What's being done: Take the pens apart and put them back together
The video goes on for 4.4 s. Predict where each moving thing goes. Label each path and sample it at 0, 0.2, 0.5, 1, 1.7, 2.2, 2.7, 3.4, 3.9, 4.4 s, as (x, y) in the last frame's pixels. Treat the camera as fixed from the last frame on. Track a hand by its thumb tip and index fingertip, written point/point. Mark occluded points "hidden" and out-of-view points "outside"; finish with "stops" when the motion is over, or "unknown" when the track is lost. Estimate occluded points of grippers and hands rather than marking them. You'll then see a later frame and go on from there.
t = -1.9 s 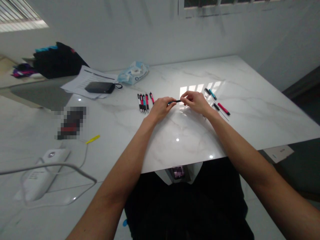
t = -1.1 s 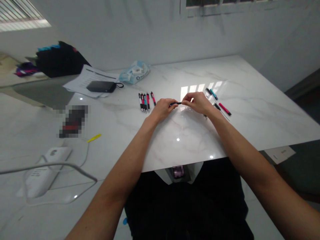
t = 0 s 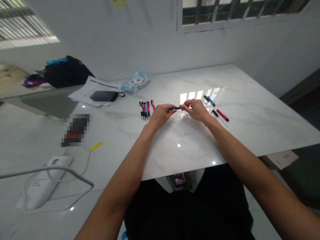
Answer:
teal pen with black grip: (173, 109) (173, 107) (168, 113) (172, 108) hidden hidden hidden (155, 104) stops
black pen grip section: hidden hidden hidden hidden (203, 119) (203, 119) (203, 119) (194, 107) (177, 106) (175, 107)
left hand: (177, 110)/(177, 108) (176, 103)/(174, 101) (165, 94)/(167, 94) (155, 92)/(156, 89) (153, 93)/(156, 91) (158, 95)/(161, 95) (163, 98)/(166, 97) (179, 105)/(178, 103) (181, 110)/(179, 106) (177, 110)/(178, 106)
right hand: (179, 104)/(182, 110) (178, 103)/(180, 109) (174, 115)/(177, 116) (180, 111)/(179, 110) (158, 112)/(158, 109) (201, 112)/(191, 102) (208, 121)/(197, 111) (197, 113)/(190, 96) (198, 110)/(195, 106) (186, 105)/(187, 103)

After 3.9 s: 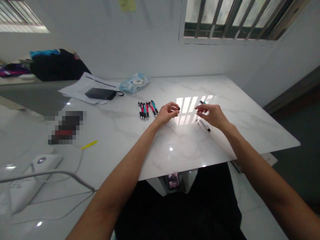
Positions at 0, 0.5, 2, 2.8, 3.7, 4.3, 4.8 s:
right hand: (196, 114)/(193, 110) (185, 109)/(186, 107) (180, 110)/(182, 109) (181, 110)/(183, 108) (180, 110)/(183, 108) (180, 110)/(181, 108) (180, 108)/(181, 114)

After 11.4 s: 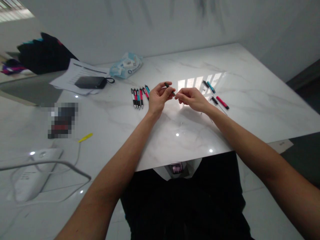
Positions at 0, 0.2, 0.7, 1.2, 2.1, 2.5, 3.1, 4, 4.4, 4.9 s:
black pen grip section: (170, 91) (168, 91) (170, 91) (176, 95) (178, 95) (180, 96) (183, 100) stops
white pen barrel with black end: hidden hidden (207, 109) (207, 109) (176, 105) (176, 108) (175, 113) stops
thin pen ink refill: hidden hidden (204, 115) (204, 115) (204, 115) (204, 115) (204, 115) (204, 111) (204, 106) (196, 84)
left hand: (174, 87)/(172, 84) (174, 86)/(171, 83) (174, 89)/(171, 84) (182, 96)/(177, 93) (182, 98)/(182, 95) (184, 101)/(183, 98) (185, 106)/(186, 102) stops
right hand: (174, 94)/(176, 100) (176, 94)/(177, 93) (209, 110)/(201, 89) (208, 113)/(198, 95) (201, 113)/(200, 109) (200, 105)/(199, 106) (186, 100)/(186, 100) (209, 118)/(213, 117) (210, 110)/(210, 111) (199, 94)/(196, 89)

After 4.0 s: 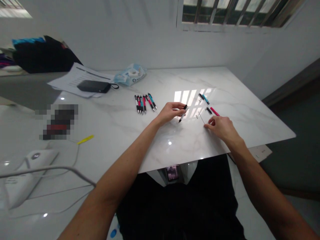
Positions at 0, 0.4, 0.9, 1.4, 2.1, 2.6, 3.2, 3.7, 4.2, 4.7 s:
black pen grip section: (185, 107) (185, 107) (184, 108) (185, 109) (179, 105) (172, 111) (172, 111) (174, 110) (176, 108) (186, 96)
white pen barrel with black end: (182, 117) (181, 117) (181, 117) (182, 116) (180, 114) (173, 118) (176, 116) (178, 114) (181, 113) (179, 110)
thin pen ink refill: (202, 119) (201, 114) (197, 95) (195, 98) (184, 100) (177, 108) (178, 108) (179, 107) (185, 103) (182, 100)
left hand: (187, 112)/(187, 109) (186, 112)/(186, 109) (186, 112)/(186, 109) (187, 114)/(187, 110) (183, 109)/(184, 102) (175, 114)/(176, 110) (176, 114)/(176, 111) (177, 113)/(177, 107) (179, 113)/(176, 98) (176, 111)/(177, 106)
right hand: (205, 125)/(208, 125) (206, 118)/(206, 120) (198, 104)/(195, 100) (190, 103)/(194, 101) (196, 118)/(195, 118) (181, 96)/(183, 94) (181, 99)/(181, 96) (179, 104)/(177, 99) (178, 109)/(174, 111) (186, 93)/(182, 92)

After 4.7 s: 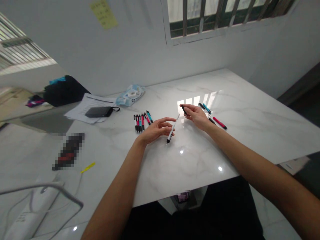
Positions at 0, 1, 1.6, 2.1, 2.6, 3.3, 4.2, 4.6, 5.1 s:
black pen grip section: (184, 110) (183, 112) (184, 113) (184, 114) (181, 119) (177, 122) stops
white pen barrel with black end: (170, 135) (170, 135) (169, 135) (169, 136) (169, 135) (168, 124) stops
thin pen ink refill: (177, 119) (177, 120) (177, 121) (177, 122) (176, 125) hidden hidden hidden hidden
left hand: (174, 129)/(176, 121) (173, 130)/(175, 124) (173, 130)/(175, 125) (173, 130)/(176, 125) (174, 130)/(176, 126) (173, 125)/(174, 123) stops
right hand: (183, 108)/(181, 106) (186, 109)/(186, 98) (186, 110)/(186, 100) (186, 110)/(185, 102) (182, 116)/(181, 107) (176, 119)/(179, 118) (177, 120)/(179, 117) (177, 121)/(177, 119) (177, 121)/(180, 122)

